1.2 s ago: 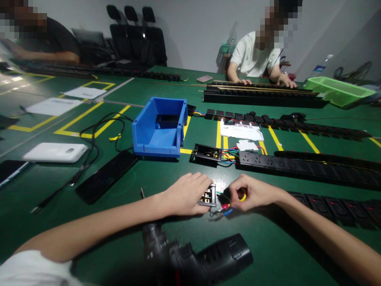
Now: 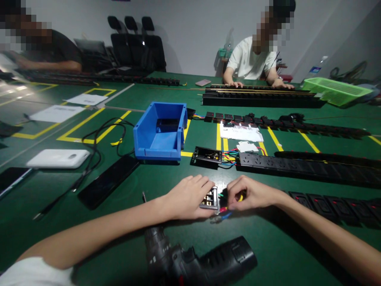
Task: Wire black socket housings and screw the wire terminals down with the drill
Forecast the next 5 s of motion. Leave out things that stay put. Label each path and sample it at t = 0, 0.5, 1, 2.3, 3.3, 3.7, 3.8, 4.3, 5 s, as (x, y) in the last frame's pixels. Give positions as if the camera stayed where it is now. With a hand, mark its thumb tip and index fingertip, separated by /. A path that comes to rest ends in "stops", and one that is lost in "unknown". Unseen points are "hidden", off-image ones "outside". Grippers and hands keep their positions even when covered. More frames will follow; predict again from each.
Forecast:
bunch of colored wires with ring terminals: (228, 207) (232, 208) (231, 206) (228, 198) (227, 201) (225, 201) (225, 201) (227, 189) (226, 189)
right hand: (232, 212)/(231, 211) (233, 211)/(231, 209) (231, 208)/(228, 205) (226, 198)/(227, 197) (223, 195)/(220, 193) (229, 221)/(225, 207) (229, 221)/(225, 210) (226, 190)/(224, 184) (224, 195)/(220, 189)

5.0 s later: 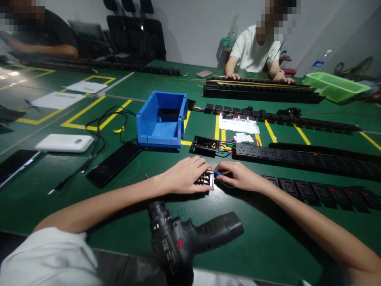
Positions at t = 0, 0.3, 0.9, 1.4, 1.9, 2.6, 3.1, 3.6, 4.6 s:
left hand: (211, 187)/(211, 167) (180, 130)/(172, 125) (182, 142)/(174, 137) (182, 142)/(172, 141) (182, 141)/(174, 138) (181, 145)/(174, 143) (181, 145)/(173, 142) (182, 145)/(173, 142) (201, 167)/(206, 171)

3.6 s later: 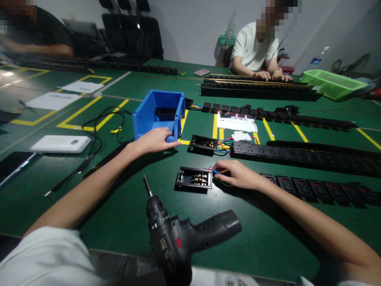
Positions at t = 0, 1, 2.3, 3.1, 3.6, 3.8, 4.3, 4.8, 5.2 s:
left hand: (180, 144)/(171, 141) (199, 166)/(204, 170) (208, 185)/(211, 170) (209, 187)/(209, 171) (202, 170)/(210, 171) (198, 168)/(206, 171) (199, 172)/(198, 167) (195, 182)/(196, 171) (195, 180)/(195, 171)
right hand: (217, 177)/(214, 173) (218, 177)/(213, 172) (217, 186)/(215, 184) (217, 180)/(217, 184) (217, 180)/(215, 182) (217, 179)/(216, 183) (218, 179)/(220, 186) (217, 180)/(216, 183) (217, 180)/(217, 183)

